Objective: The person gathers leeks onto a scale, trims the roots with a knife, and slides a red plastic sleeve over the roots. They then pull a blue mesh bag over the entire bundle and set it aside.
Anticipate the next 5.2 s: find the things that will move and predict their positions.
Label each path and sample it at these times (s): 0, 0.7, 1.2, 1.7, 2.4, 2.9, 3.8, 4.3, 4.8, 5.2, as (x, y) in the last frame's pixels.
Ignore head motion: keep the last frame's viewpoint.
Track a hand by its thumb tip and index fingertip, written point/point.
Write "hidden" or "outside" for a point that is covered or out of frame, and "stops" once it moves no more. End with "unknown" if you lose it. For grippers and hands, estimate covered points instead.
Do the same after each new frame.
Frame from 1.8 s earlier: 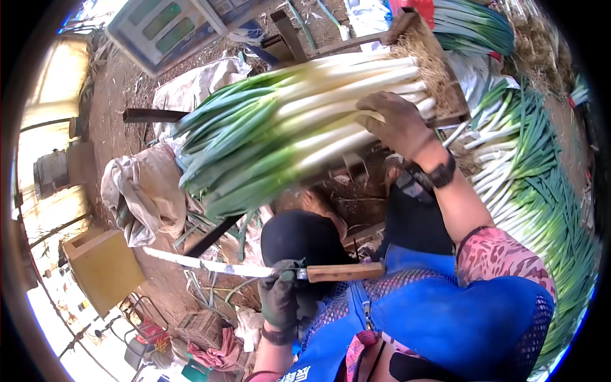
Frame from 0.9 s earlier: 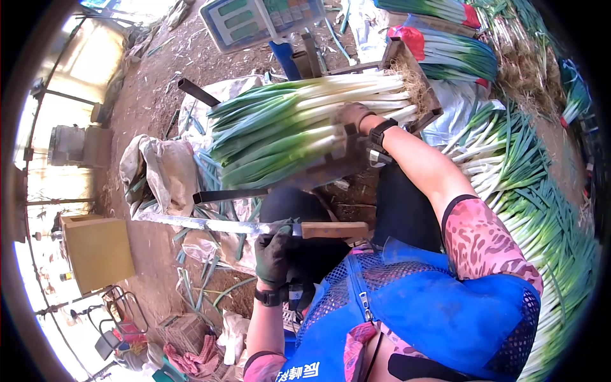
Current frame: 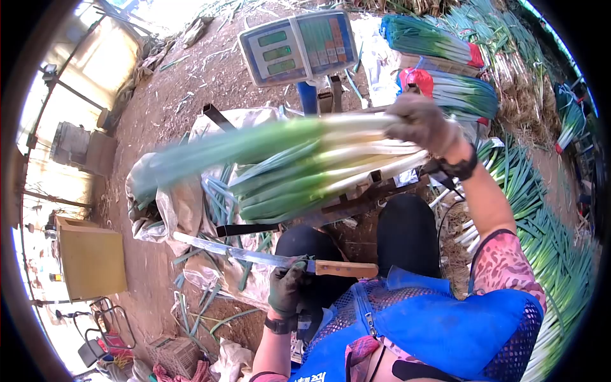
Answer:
long knife with wooden handle: (274, 261) (276, 259) (274, 245) (278, 225) (286, 230) (276, 239) (236, 273) (247, 262) stops
single leek: (291, 132) (560, 147) (530, 181) hidden hidden hidden hidden hidden hidden hidden
beige plastic crate: hidden hidden hidden outside (283, 381) (258, 369) outside (256, 370) (259, 364) (259, 364)
pile of blue mesh bags: hidden hidden hidden outside outside (254, 371) outside (252, 369) stops
left hand: (299, 266)/(306, 260) (298, 261)/(307, 256) (304, 260)/(311, 257) (297, 306)/(304, 293) (287, 356)/(287, 357) (230, 329)/(234, 329) (251, 330)/(251, 320) (272, 347)/(278, 347) (301, 336)/(307, 343) (307, 335)/(311, 336)
right hand: (386, 130)/(392, 120) (554, 181)/(555, 188) (524, 197)/(530, 200) (354, 316)/(343, 293) (328, 312)/(328, 304) (314, 315)/(315, 305) (258, 326)/(261, 315) (288, 295)/(283, 292) (389, 215)/(386, 208) (372, 221)/(369, 217)

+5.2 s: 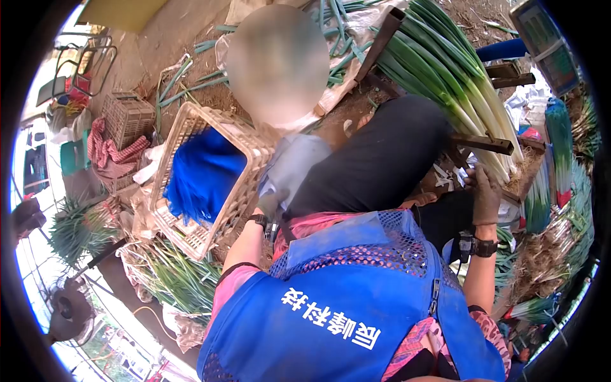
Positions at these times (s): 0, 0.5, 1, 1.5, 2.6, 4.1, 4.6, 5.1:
stool with grey cushion: (296, 170) (300, 141) (247, 203) (209, 287) (141, 190) (321, 219) (325, 212) (396, 207)
left hand: (288, 191)/(285, 195) (260, 173)/(258, 167) (224, 241)/(217, 244) (187, 311)/(188, 313) (105, 218)/(109, 204) (277, 267)/(282, 272) (278, 285)/(282, 289) (276, 216)/(277, 218)
right hand: (480, 168)/(475, 163) (453, 151)/(447, 149) (441, 159)/(437, 157) (443, 162)/(440, 161) (445, 161)/(443, 160) (367, 219)/(358, 200) (378, 225)/(368, 218) (394, 213)/(384, 209)

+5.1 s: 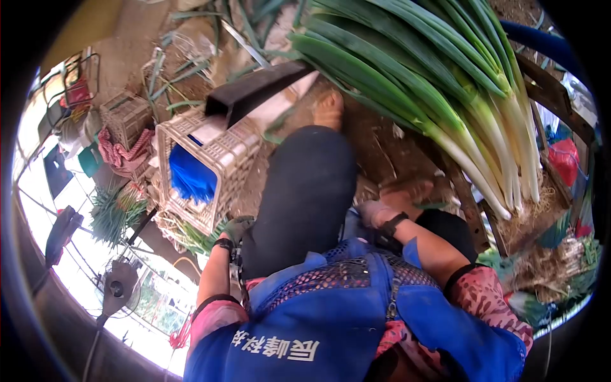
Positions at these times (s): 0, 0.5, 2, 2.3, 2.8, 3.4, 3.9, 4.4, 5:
stool with grey cushion: (351, 227) hidden hidden hidden hidden hidden hidden (351, 178) (351, 178)
blue mesh bag: hidden hidden (167, 215) (146, 233) (159, 300) (377, 368) (405, 341) (418, 175) (463, 99)
left hand: (249, 221)/(253, 218) (212, 202)/(204, 196) (143, 219)/(141, 214) (115, 234)/(116, 227) (145, 342)/(138, 336) (342, 327)/(367, 345) (398, 332)/(403, 328) (432, 125)/(436, 105) (501, 69)/(495, 61)
right hand: (359, 222)/(353, 213) (372, 208)/(375, 198) (398, 235)/(407, 223) (323, 264)/(331, 251) (176, 296)/(158, 286) (375, 377)/(400, 379) (435, 376)/(443, 373) (518, 270)/(520, 260) (532, 235)/(522, 231)

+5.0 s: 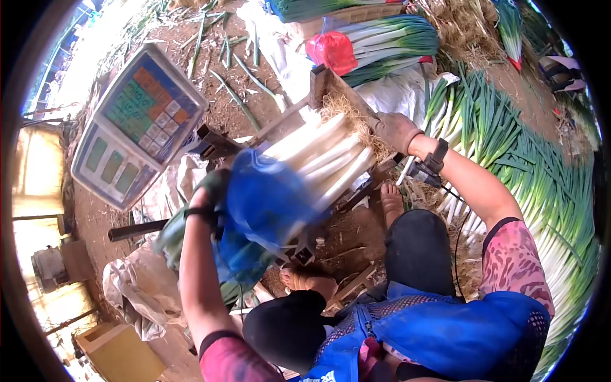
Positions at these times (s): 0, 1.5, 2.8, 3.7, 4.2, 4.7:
blue mesh bag: (263, 210) (276, 195) (396, 162) (367, 202) (460, 130) (371, 120)
rusty end plate with two rods: (351, 110) (459, 105) (516, 218) stops
left hand: (232, 181)/(231, 180) (230, 185)/(230, 186) (513, 312)/(508, 277) (481, 295)/(481, 264) (332, 265)/(334, 246) (482, 268)/(480, 246)
right hand: (368, 119)/(379, 125) (473, 106)/(483, 111) (567, 239)/(550, 223) (481, 300)/(478, 274) (594, 198)/(592, 191) (500, 261)/(498, 252)

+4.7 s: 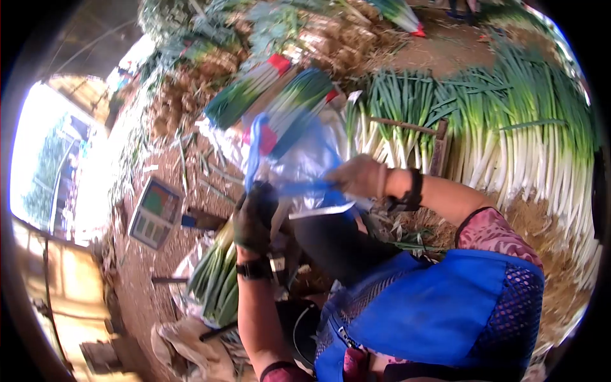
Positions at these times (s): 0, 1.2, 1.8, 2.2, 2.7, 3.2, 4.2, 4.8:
blue mesh bag: (286, 167) (321, 190) (314, 173) (308, 142) (318, 197) stops
left hand: (263, 193)/(268, 186) (284, 198)/(283, 195) (250, 167)/(251, 161) (248, 162)/(244, 161) (175, 329)/(170, 319) outside outside outside
right hand: (333, 189)/(329, 184) (311, 173)/(310, 175) (304, 136)/(296, 133) (311, 101)/(305, 101) (391, 232)/(392, 228) (368, 206)/(370, 204) (380, 217)/(379, 211) (391, 236)/(393, 224)

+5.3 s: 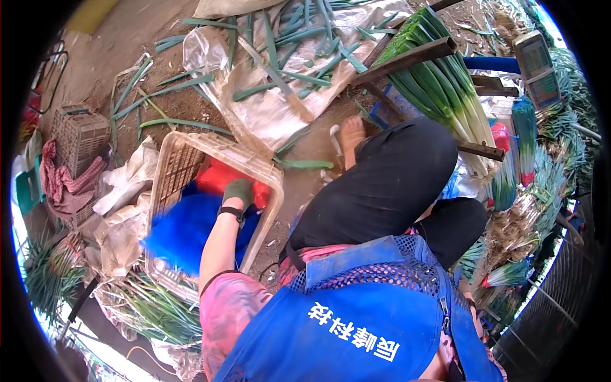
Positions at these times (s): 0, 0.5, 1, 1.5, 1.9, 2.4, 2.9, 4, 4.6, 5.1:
red plastic sleeve: hidden (187, 146) (485, 149) (457, 184) (433, 175) (490, 176) (511, 253) (489, 266) (490, 253) (491, 247)
bunch of red plastic sleeves: (227, 181) (186, 156) (498, 179) (494, 226) (448, 172) (161, 162) hidden hidden hidden hidden
left hand: (249, 189)/(250, 185) (159, 184)/(151, 162) (431, 202)/(434, 136) (413, 205)/(407, 174) (373, 190)/(382, 175) (157, 187)/(150, 183) (267, 142)/(262, 137) (494, 249)/(496, 240) (509, 229)/(506, 221) (499, 217)/(497, 213)
right hand: (450, 274)/(450, 273) (482, 238)/(485, 234) (484, 222)/(463, 206) (462, 210)/(462, 191) (465, 195)/(454, 185) (521, 202)/(519, 194) (517, 274)/(517, 271) (483, 260)/(485, 258) (514, 281)/(511, 266) (502, 256)/(505, 246)

